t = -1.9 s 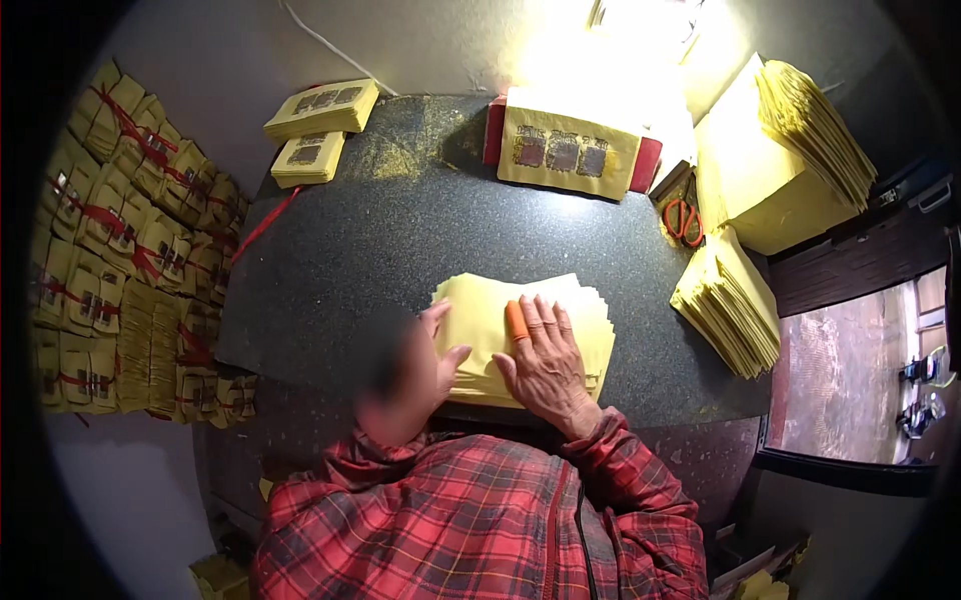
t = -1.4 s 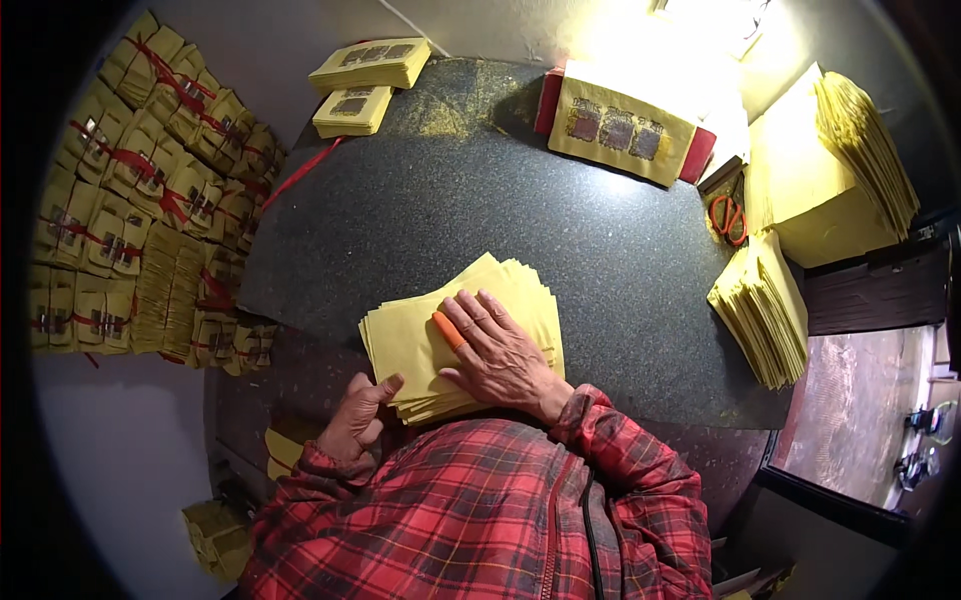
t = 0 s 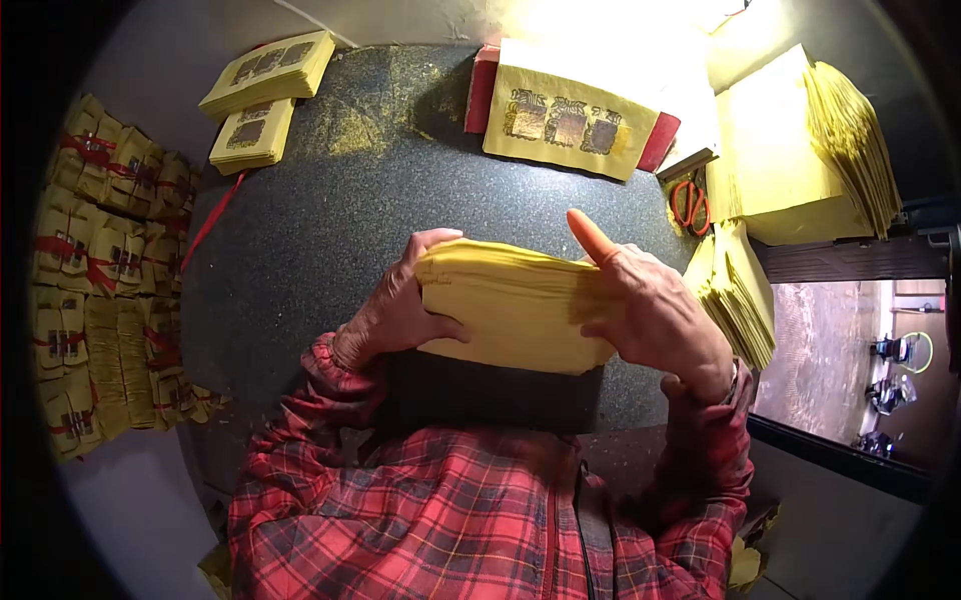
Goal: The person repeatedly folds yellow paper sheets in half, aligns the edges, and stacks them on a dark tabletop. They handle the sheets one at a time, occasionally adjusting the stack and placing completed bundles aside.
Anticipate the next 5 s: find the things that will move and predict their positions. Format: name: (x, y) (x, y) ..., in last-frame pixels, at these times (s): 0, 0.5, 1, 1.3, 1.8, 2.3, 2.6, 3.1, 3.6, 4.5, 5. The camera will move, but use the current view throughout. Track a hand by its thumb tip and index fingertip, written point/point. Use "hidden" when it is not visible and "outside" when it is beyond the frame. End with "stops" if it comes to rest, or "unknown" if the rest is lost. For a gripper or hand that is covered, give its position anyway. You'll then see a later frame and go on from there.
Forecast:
thick stack of yellow paper sheets: (518, 304) (512, 341) (526, 312) (527, 307) (540, 349) (509, 437) (519, 434) (519, 407) (506, 425) (509, 416) (518, 415)
left hand: (469, 340)/(457, 242) (472, 357)/(462, 328) (481, 332)/(473, 298) (486, 324)/(475, 292) (446, 320)/(470, 298) (388, 383)/(394, 344) (349, 352)/(414, 305) (392, 334)/(453, 296) (423, 326)/(469, 315) (405, 327)/(480, 309) (364, 333)/(448, 312)
right hand: (592, 325)/(577, 214) (612, 361)/(582, 289) (631, 325)/(598, 259) (627, 316)/(591, 258) (603, 302)/(593, 234) (647, 372)/(588, 348) (683, 368)/(617, 325) (629, 369)/(620, 316) (566, 422)/(584, 340) (529, 411)/(538, 330) (676, 329)/(606, 304)

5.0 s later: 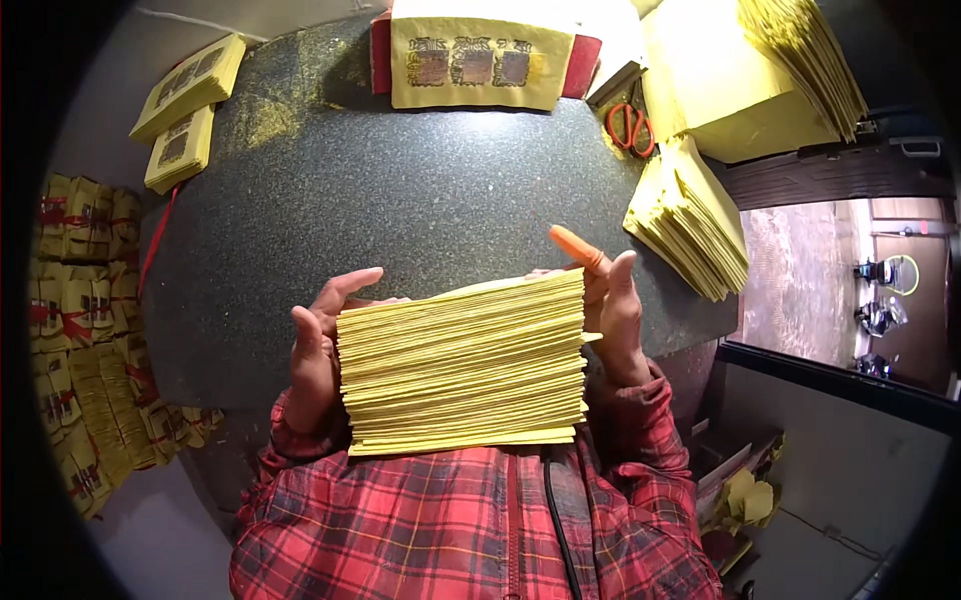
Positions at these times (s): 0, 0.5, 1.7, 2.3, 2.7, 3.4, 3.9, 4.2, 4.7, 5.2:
thick stack of yellow paper sheets: (463, 367) (464, 369) (470, 379) (416, 283) (457, 243) (504, 262) (473, 352) (464, 370) (453, 374) (448, 373)
left hand: (285, 305)/(376, 271) (289, 313)/(376, 279) (459, 449)/(460, 360) (399, 291)/(407, 260) (442, 273)/(452, 239) (427, 273)/(424, 219) (390, 387)/(382, 315) (324, 393)/(351, 277) (323, 345)/(370, 275) (335, 337)/(381, 295)
right hand: (627, 252)/(550, 238) (594, 325)/(563, 267) (524, 367)/(493, 310) (466, 363)/(462, 242) (504, 311)/(478, 248) (576, 295)/(551, 222) (620, 292)/(565, 257) (600, 297)/(557, 261) (571, 300)/(557, 263) (561, 307)/(551, 266)

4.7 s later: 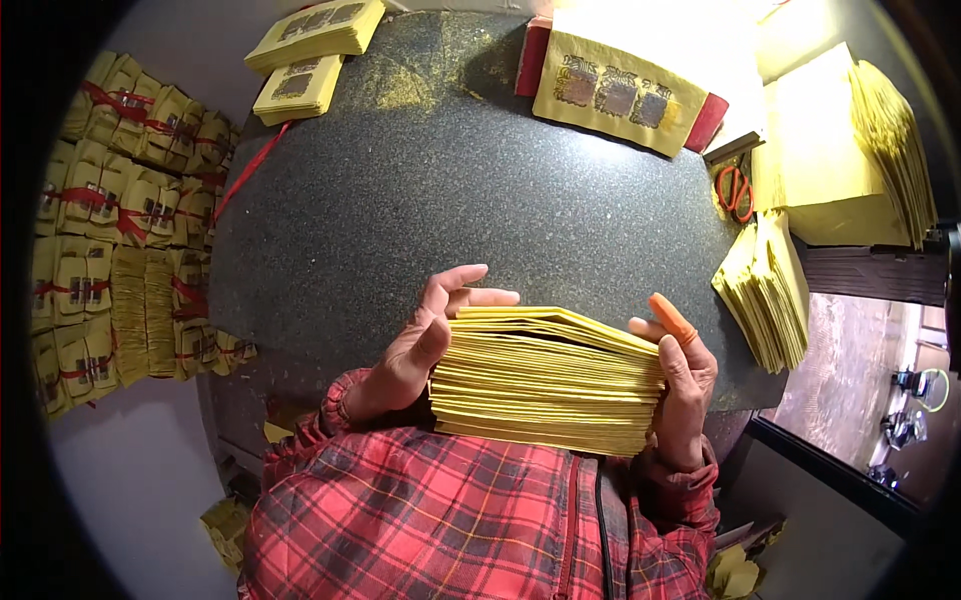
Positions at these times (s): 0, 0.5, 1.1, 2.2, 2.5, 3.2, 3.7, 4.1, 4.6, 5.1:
yellow printed paper sheet: hidden hidden (435, 363) (539, 175) (578, 212) (560, 280) (564, 297) (560, 310) (544, 324) (557, 329)
left hand: (435, 321)/(485, 267) (446, 317)/(491, 289) (429, 389)/(422, 367) (461, 60)/(463, 51) (519, 222)/(520, 223) (477, 300)/(484, 300) (468, 275)/(487, 299) (417, 290)/(506, 294) (469, 320)/(520, 311) (430, 330)/(523, 341)
right hand: (661, 339)/(654, 302) (650, 343)/(650, 304) (608, 361)/(605, 316) (601, 370)/(593, 331) (599, 374)/(595, 328) (668, 282)/(640, 219) (697, 245)/(619, 232) (692, 337)/(649, 309) (610, 365)/(616, 298) (563, 461)/(564, 361)

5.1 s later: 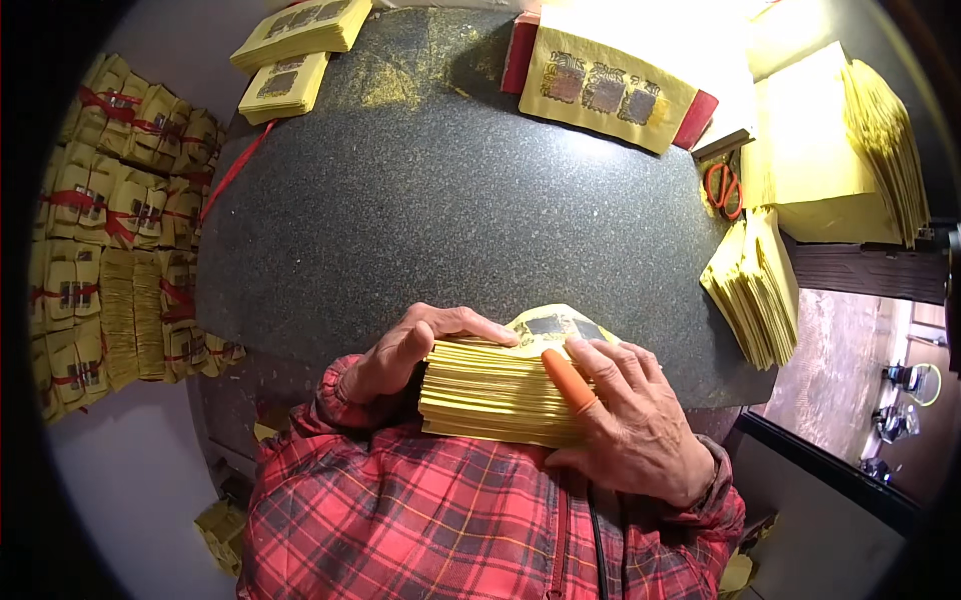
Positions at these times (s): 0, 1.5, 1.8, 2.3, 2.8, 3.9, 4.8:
thick stack of yellow paper sheets: (518, 382) (549, 276) (544, 244) (546, 247) (552, 240) (555, 239) (483, 350)
left hand: (415, 329)/(509, 339) (477, 261)/(478, 220) (477, 217)/(472, 198) (473, 228)/(454, 193) (453, 217)/(410, 175) (535, 244)/(540, 192) (443, 376)/(445, 352)
right hand: (552, 459)/(551, 359) (603, 246)/(585, 195) (589, 222)/(600, 156) (523, 256)/(524, 202) (680, 238)/(692, 209) (584, 223)/(596, 180) (523, 340)/(525, 277)

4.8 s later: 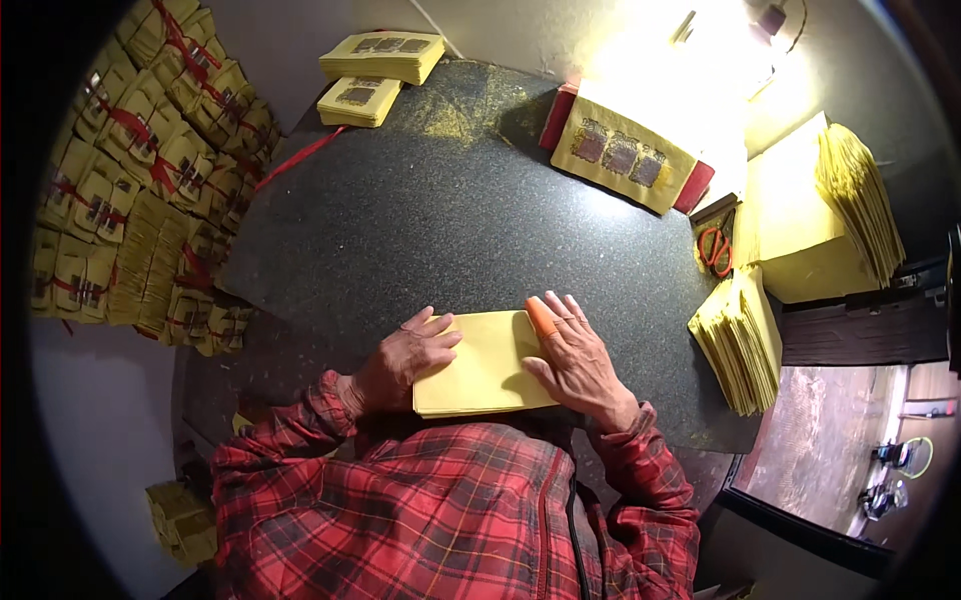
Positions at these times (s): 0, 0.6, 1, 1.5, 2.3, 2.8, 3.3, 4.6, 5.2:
thick stack of yellow paper sheets: (488, 363) (551, 286) (560, 270) (558, 272) (450, 95) (391, 39) (391, 54) (380, 46) (380, 46)
left hand: (446, 383)/(454, 357) (494, 310)/(481, 259) (498, 298)/(487, 246) (503, 292)/(484, 255) (384, 104)/(364, 84) (343, 35)/(325, 35) (344, 50)/(330, 53) unknown
right hand: (525, 359)/(535, 303) (593, 315)/(634, 269) (604, 303)/(638, 256) (606, 304)/(635, 261) (506, 139)/(511, 128) (427, 39)/(438, 37) (433, 57)/(454, 47) (645, 240)/(648, 206) (607, 262)/(609, 218)

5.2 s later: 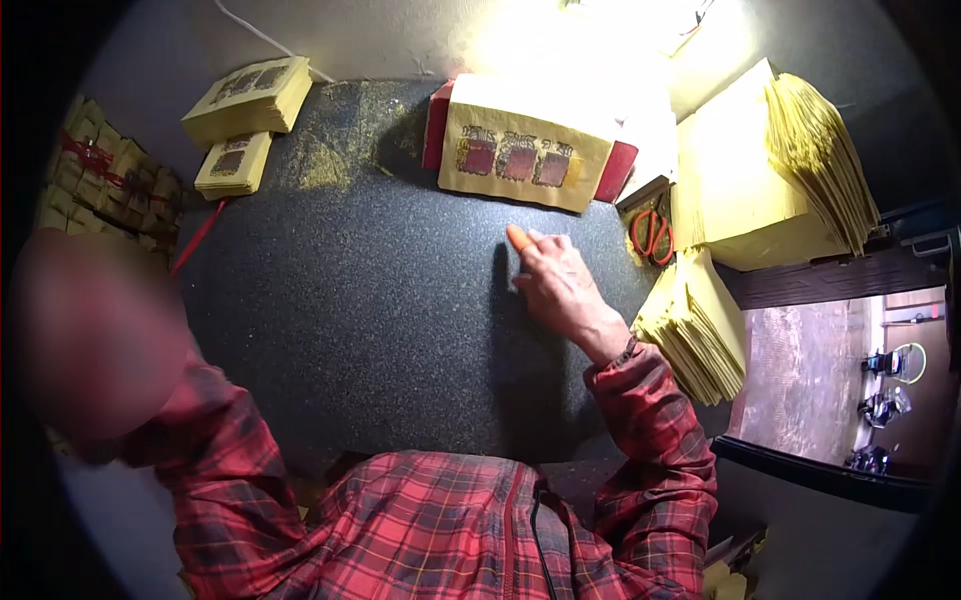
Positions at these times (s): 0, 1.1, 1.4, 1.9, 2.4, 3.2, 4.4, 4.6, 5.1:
yellow printed paper sheet: (526, 150) (505, 257) (506, 258) hidden hidden hidden hidden hidden hidden
yellow printed paper sheet: hidden (516, 133) (527, 129) (500, 245) hidden hidden hidden hidden hidden
yellow printed paper sheet: hidden hidden hidden hidden hidden hidden (513, 241) (493, 249) hidden
left hand: (129, 82)/(221, 7) (465, 311)/(456, 242) (467, 313)/(452, 242) (466, 310)/(449, 238) (467, 307)/(441, 235) (468, 309)/(446, 236) (472, 306)/(436, 231) (470, 305)/(445, 236) (474, 309)/(449, 239)
right hand: (527, 278)/(518, 229) (522, 205)/(522, 133) (557, 181)/(549, 151) (536, 150)/(543, 91) (518, 237)/(504, 172) (540, 157)/(539, 106) (531, 298)/(517, 273) (529, 205)/(517, 157) (546, 228)/(534, 198)

